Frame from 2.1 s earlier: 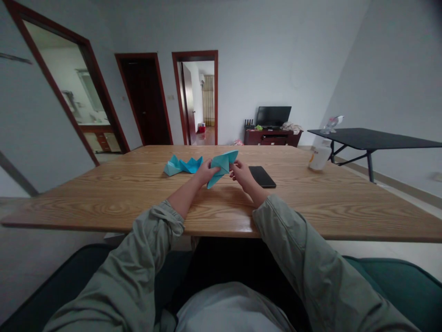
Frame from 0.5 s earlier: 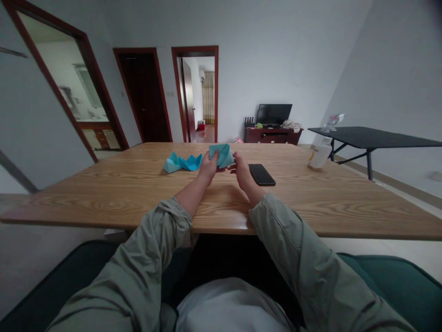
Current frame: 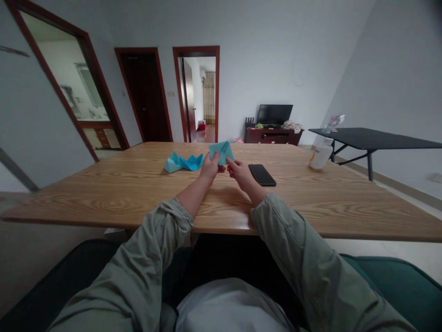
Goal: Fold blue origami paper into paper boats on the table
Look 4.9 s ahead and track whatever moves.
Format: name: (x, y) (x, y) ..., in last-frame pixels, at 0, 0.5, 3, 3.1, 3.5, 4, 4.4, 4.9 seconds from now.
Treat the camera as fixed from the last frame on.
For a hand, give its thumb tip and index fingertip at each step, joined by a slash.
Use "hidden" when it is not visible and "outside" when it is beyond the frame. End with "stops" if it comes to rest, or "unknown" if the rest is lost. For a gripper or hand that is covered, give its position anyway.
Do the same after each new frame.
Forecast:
light blue origami paper: (222, 153) (222, 155) (226, 163) (227, 162) (227, 159) (223, 160) stops
right hand: (227, 158)/(228, 167) (222, 162)/(223, 171) (230, 160)/(230, 167) (232, 159)/(230, 166) (230, 161)/(224, 163) (224, 167)/(223, 166) (231, 169)/(231, 159) (223, 166)/(217, 162)

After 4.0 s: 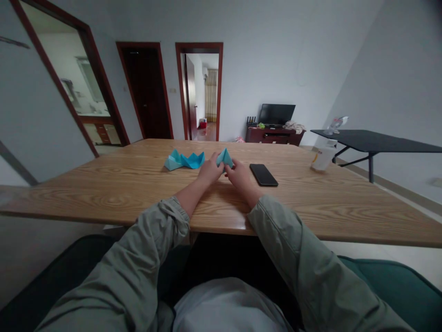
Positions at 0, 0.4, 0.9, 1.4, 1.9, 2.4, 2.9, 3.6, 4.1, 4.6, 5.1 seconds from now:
light blue origami paper: (224, 159) (225, 163) (225, 160) (225, 169) (223, 168) (224, 168) (232, 163) (228, 161) (225, 160) (221, 156) (232, 160)
left hand: (223, 163)/(223, 153) (218, 162)/(221, 157) (228, 161)/(227, 158) (221, 169)/(229, 158) (219, 168)/(224, 160) (220, 161)/(223, 157) (228, 162)/(230, 159) (234, 168)/(227, 153) (229, 166)/(225, 148) (218, 160)/(223, 155) (223, 164)/(231, 153)
right hand: (225, 165)/(224, 164) (232, 168)/(232, 158) (225, 165)/(218, 161) (228, 170)/(223, 160) stops

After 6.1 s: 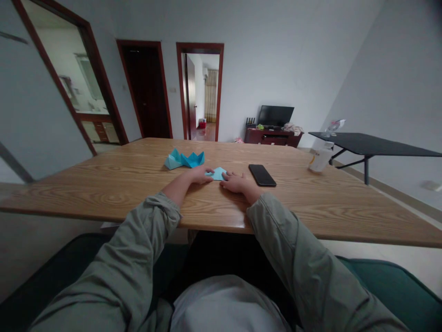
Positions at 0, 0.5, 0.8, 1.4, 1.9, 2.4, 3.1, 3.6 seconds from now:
light blue origami paper: (217, 173) (218, 173) (219, 173) (220, 171) (220, 158) (221, 157) (223, 160) (217, 153)
left hand: (212, 180)/(214, 174) (208, 180)/(210, 174) (205, 177)/(207, 175) (206, 170)/(209, 168) (205, 156)/(201, 161) (205, 157)/(199, 158) (215, 152)/(215, 153) (195, 139)/(193, 140)
right hand: (221, 183)/(221, 175) (225, 180)/(224, 173) (230, 178)/(229, 175) (234, 174)/(233, 171) (240, 161)/(241, 163) (243, 157)/(241, 159) (237, 161)/(248, 143) (230, 161)/(233, 154)

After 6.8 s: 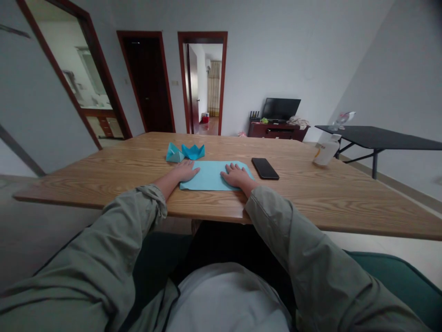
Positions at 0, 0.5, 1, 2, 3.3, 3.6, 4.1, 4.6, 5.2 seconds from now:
left hand: (199, 169)/(194, 162) (237, 159)/(232, 158) unknown
right hand: (222, 173)/(226, 166) (222, 173)/(226, 166) (225, 174)/(225, 167) (234, 169)/(237, 164) (242, 163)/(241, 156) (244, 161)/(243, 156) (242, 158)/(241, 153) (240, 160)/(240, 158) (242, 165)/(242, 159)

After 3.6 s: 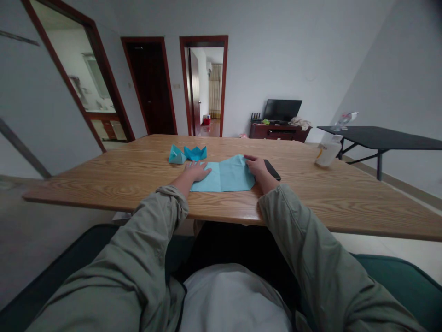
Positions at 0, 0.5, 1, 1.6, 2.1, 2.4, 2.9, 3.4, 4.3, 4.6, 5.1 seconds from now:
light blue origami paper: (220, 176) (222, 175) (218, 177) (219, 177) (219, 177) (219, 177) (219, 176) (217, 177) (218, 178) (215, 176) (211, 174)
right hand: (245, 162)/(244, 157) (244, 159)/(242, 155) (242, 162)/(242, 159) (244, 166)/(244, 160) (244, 168)/(242, 166) (240, 167)/(239, 166) (242, 167)/(245, 164) (212, 171)/(215, 170) (237, 171)/(243, 166) (247, 170)/(243, 167) (251, 165)/(251, 165)

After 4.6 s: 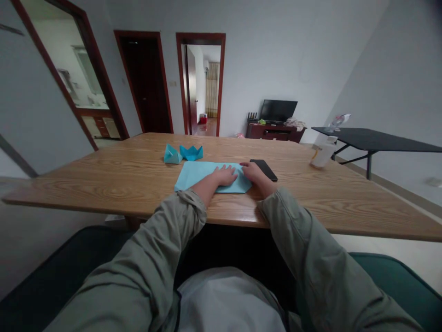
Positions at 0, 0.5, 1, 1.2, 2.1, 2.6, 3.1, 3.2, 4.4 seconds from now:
light blue origami paper: (211, 175) (207, 174) (206, 173) (207, 172) (209, 175) (210, 176) (210, 177) (210, 177) (223, 177)
right hand: (243, 169)/(239, 166) (248, 165)/(247, 164) (243, 167)/(242, 169) (236, 174)/(233, 170) (245, 178)/(243, 177) unknown

